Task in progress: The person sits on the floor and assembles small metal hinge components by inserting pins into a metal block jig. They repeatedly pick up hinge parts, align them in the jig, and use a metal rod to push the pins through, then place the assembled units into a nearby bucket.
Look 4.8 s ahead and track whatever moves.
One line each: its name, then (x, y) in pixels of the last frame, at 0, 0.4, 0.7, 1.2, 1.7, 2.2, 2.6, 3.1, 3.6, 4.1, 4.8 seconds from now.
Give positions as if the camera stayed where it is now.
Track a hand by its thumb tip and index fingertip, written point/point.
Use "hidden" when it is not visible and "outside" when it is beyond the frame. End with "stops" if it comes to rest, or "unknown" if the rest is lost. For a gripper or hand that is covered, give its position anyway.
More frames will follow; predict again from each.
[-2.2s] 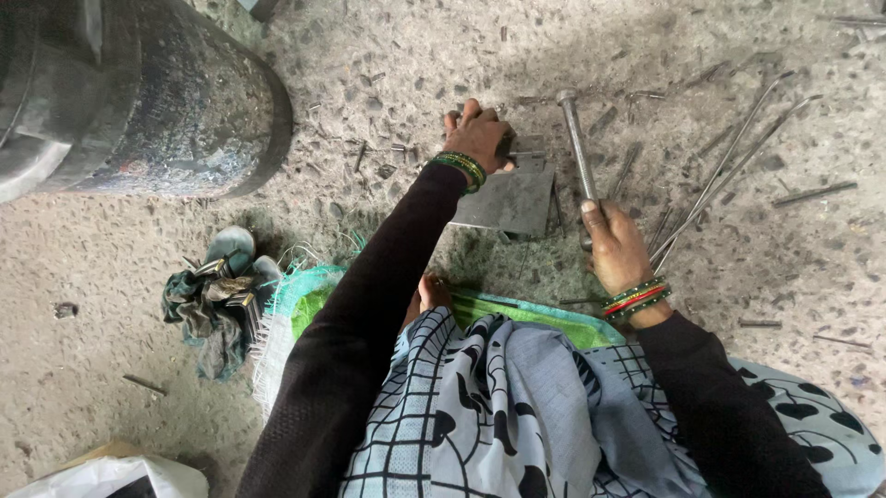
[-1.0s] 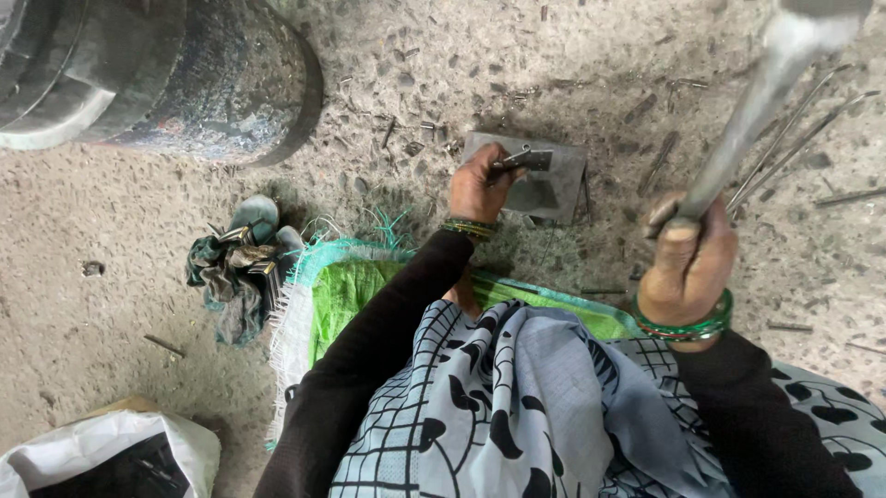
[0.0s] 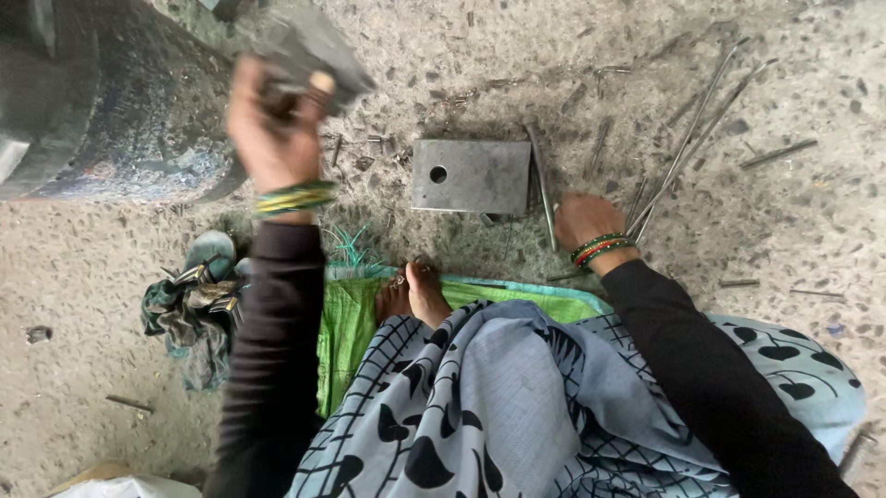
metal rod hammer: (543, 187) (543, 187) (543, 187) (574, 184) (566, 168) (546, 190) stops
bunch of metal pins: hidden hidden (603, 148) hidden hidden hidden hidden hidden outside outside (797, 324)
few short metal pins: hidden hidden hidden hidden hidden hidden (468, 288) (458, 271) hidden hidden hidden
left hand: (324, 97)/(298, 75) (433, 299)/(422, 275) (408, 224)/(402, 200) (500, 257)/(508, 245) (491, 256)/(500, 246) (470, 232)/(483, 223) (455, 227)/(466, 229) (455, 229)/(462, 232) (423, 155)/(428, 147) (452, 209)/(454, 202) (465, 239)/(465, 227)
right hand: (564, 217)/(571, 211) (587, 173)/(612, 164) (594, 166)/(616, 164) (568, 197)/(594, 180) (551, 197)/(562, 197) (534, 255)/(545, 231) (588, 279)/(587, 262) (609, 257)/(611, 258) outside outside (806, 330)/(819, 329)

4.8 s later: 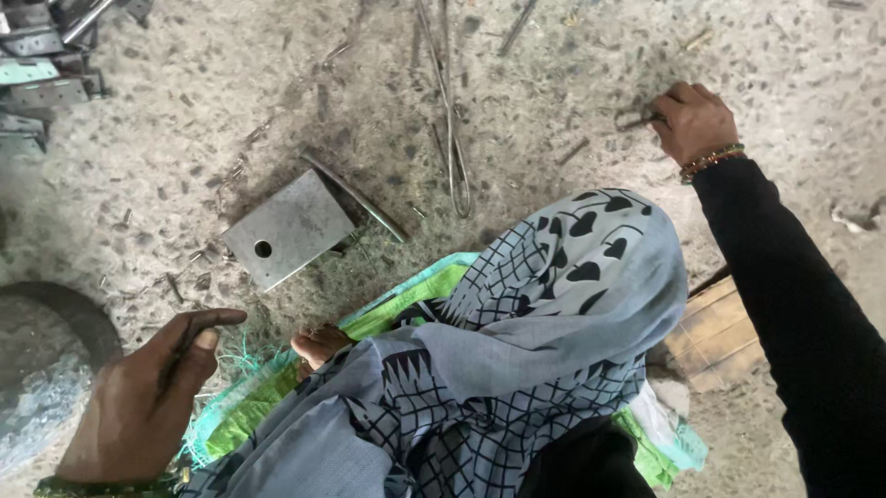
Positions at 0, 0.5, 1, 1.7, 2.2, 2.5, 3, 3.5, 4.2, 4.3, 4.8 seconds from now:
bunch of metal pins: (640, 120) (564, 155) (517, 28) (414, 98) (448, 136) (432, 143) (411, 137) (439, 6) outside outside (331, 219)
left hand: (210, 345)/(224, 324) (194, 357)/(211, 330) (194, 362)/(205, 339) (244, 339)/(262, 330) (252, 339)/(265, 339) (253, 343)/(270, 339) (244, 350)/(266, 345) (214, 340)/(235, 330) (189, 350)/(211, 345) (178, 337)/(200, 331) (186, 175)/(208, 183)
right hand: (651, 119)/(658, 110) (572, 157)/(572, 143) (538, 31)/(531, 6) (400, 77)/(408, 87) (443, 127)/(474, 113) (428, 151)/(450, 129) (420, 141)/(427, 122) outside outside outside (305, 183)/(307, 198)

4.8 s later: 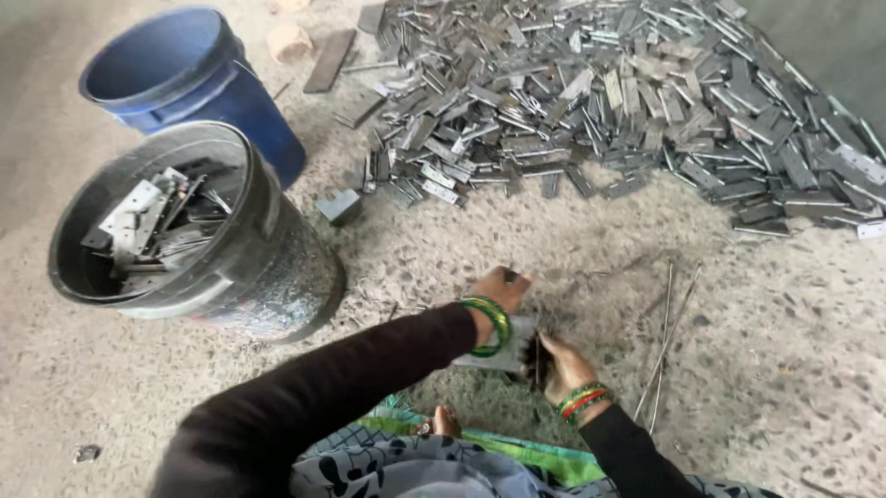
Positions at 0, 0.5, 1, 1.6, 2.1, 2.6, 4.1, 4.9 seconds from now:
bunch of metal pins: (537, 360) (555, 344) (574, 327) (542, 339) hidden hidden hidden hidden
left hand: (525, 282)/(516, 290) (574, 326)/(551, 334) (532, 313)/(538, 307) (514, 314)/(538, 314) (573, 344)/(580, 344) (569, 267)/(577, 262) (474, 377)/(490, 345) (470, 385)/(495, 347)
right hand: (546, 331)/(537, 338) (561, 337)/(543, 327) (594, 308)/(578, 307) (571, 319)/(560, 318) outside outside outside (608, 382)/(626, 387)

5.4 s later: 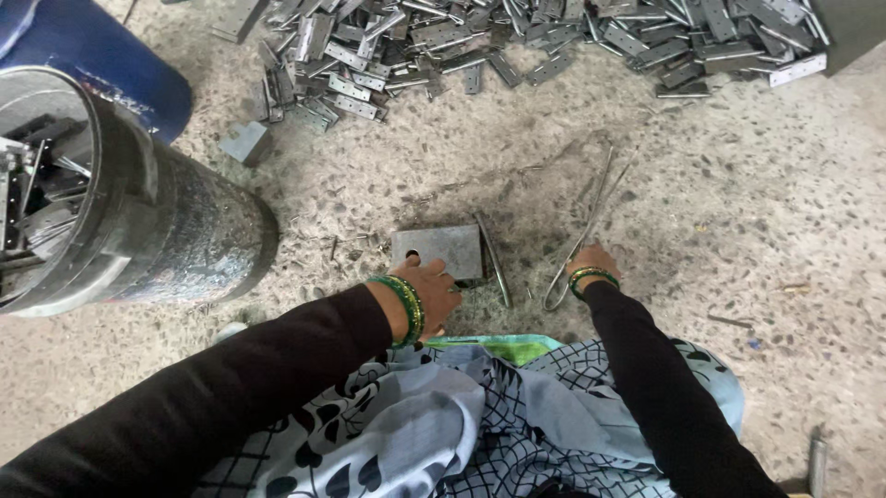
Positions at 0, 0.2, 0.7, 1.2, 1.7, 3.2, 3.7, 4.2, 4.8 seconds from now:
long bent wire tongs: (588, 228) (585, 224) (592, 196) (647, 103) (791, 21) (736, 70) outside outside (643, 91)
heap of steel hinges: (623, 25) (623, 25) (623, 25) (623, 25) (623, 25) (744, 69) (739, 110) (739, 110) (695, 88)
left hand: (440, 333)/(452, 300) (448, 329)/(455, 299) (463, 307)/(462, 276) (550, 212)/(549, 199) (713, 85)/(723, 48) (588, 125)/(635, 93) (724, 45)/(772, 3) (727, 43)/outside (524, 145)/(560, 109)
right hand: (568, 258)/(589, 253) (570, 249)/(592, 249) (567, 213)/(565, 210) (567, 195)/(571, 179) (760, 201)/(770, 193) (732, 205)/(736, 202) (727, 192)/(731, 186) (717, 197)/(721, 197) (702, 202)/(705, 196)

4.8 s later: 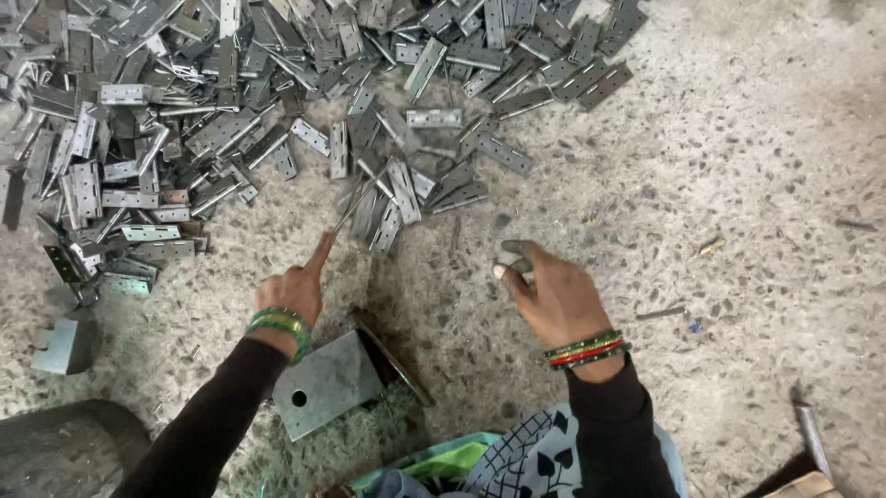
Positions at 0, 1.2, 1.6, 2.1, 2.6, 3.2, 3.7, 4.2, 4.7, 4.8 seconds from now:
long bent wire tongs: (353, 201) (439, 107) (343, 227) (450, 115) (539, 22) (375, 244) (446, 146) (505, 62) (360, 285) (345, 269)
heap of steel hinges: (399, 173) (425, 153) (409, 192) (416, 150) (416, 150) (400, 223) (405, 182) (405, 182) (411, 257) (408, 246)
left hand: (314, 281)/(328, 222) (388, 181)/(405, 122) (316, 289)/(323, 232) (527, 41)/outside (513, 83)/(524, 34) (348, 306)/(348, 254) (519, 64)/(519, 39) (481, 119)/(495, 73) (338, 343)/(348, 289) (336, 332)/(333, 281)
right hand: (508, 270)/(515, 251) (504, 257)/(511, 240) (502, 261)/(515, 246) (532, 232)/(540, 216) (548, 238)/(555, 218) (524, 261)/(535, 248) (528, 248)/(534, 230) (538, 255)/(543, 236) (525, 281)/(542, 264) (525, 278)/(541, 266)

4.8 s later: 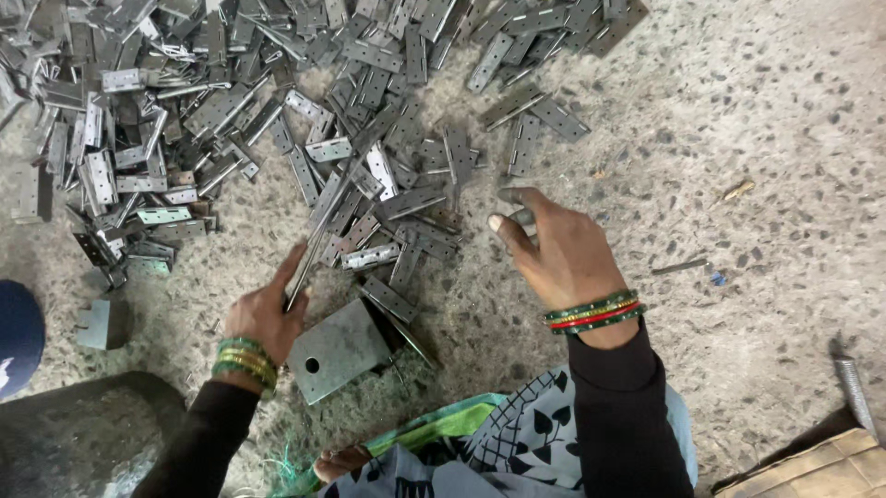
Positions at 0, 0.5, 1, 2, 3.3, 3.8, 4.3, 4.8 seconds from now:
long bent wire tongs: (321, 228) outside (433, 113) (509, 88) (392, 51) (368, 232) outside (439, 151)
heap of steel hinges: (377, 201) (385, 161) (403, 147) (336, 218) (374, 182) (331, 208) (331, 208) (335, 217)
left hand: (317, 292)/(310, 241) (586, 15)/outside (387, 184)/(408, 128) (332, 372)/(287, 350) (331, 361)/(306, 345) (317, 352)/(300, 342) stops
right hand: (500, 229)/(519, 214) (547, 185)/(559, 173) (513, 209)/(527, 196) (508, 135)/(523, 105) (411, 107)/(414, 71) (441, 292)/(410, 239) (544, 3)/outside (472, 237)/(466, 181)

